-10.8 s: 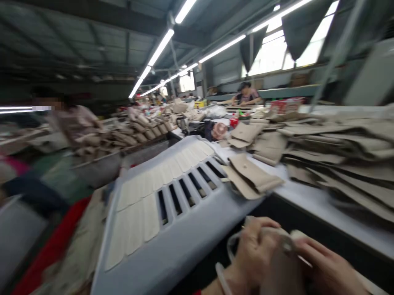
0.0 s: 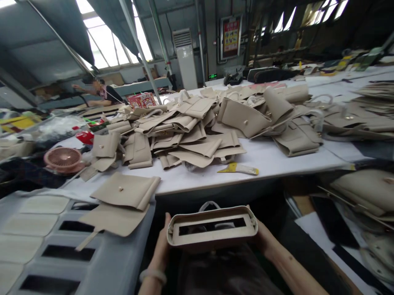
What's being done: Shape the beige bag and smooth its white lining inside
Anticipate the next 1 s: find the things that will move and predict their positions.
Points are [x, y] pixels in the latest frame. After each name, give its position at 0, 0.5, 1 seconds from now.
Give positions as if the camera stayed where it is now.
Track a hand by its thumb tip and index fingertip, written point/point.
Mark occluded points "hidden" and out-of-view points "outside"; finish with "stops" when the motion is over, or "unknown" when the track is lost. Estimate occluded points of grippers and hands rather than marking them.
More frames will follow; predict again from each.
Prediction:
right hand: [242, 210]/[237, 221] [251, 218]/[256, 232] [250, 218]/[253, 233]

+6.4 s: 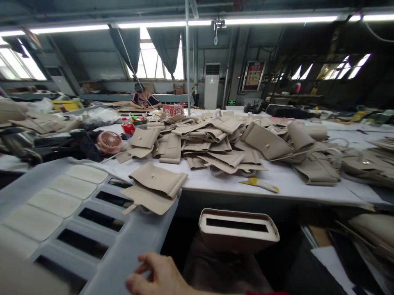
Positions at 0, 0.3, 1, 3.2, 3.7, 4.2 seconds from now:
bag lining with white base: hidden [184, 204] [239, 198] [240, 219] [242, 223] [243, 225]
right hand: [129, 284]/[135, 266] [204, 228]/[217, 182] [254, 210]/[254, 182] [220, 222]/[214, 220] [217, 226]/[207, 223] [218, 226]/[207, 223]

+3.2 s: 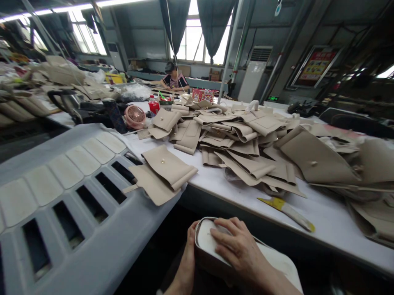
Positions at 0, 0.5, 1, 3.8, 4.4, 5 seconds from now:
beige bag with handle: [237, 266] [239, 268] [242, 267] [238, 254] stops
bag lining with white base: [246, 254] [247, 258] [248, 262] [236, 253] stops
right hand: [218, 245]/[211, 238] [213, 248]/[202, 239] [214, 248]/[202, 237] [268, 257]/[252, 248] [288, 263]/[282, 262] [302, 287]/[292, 291]

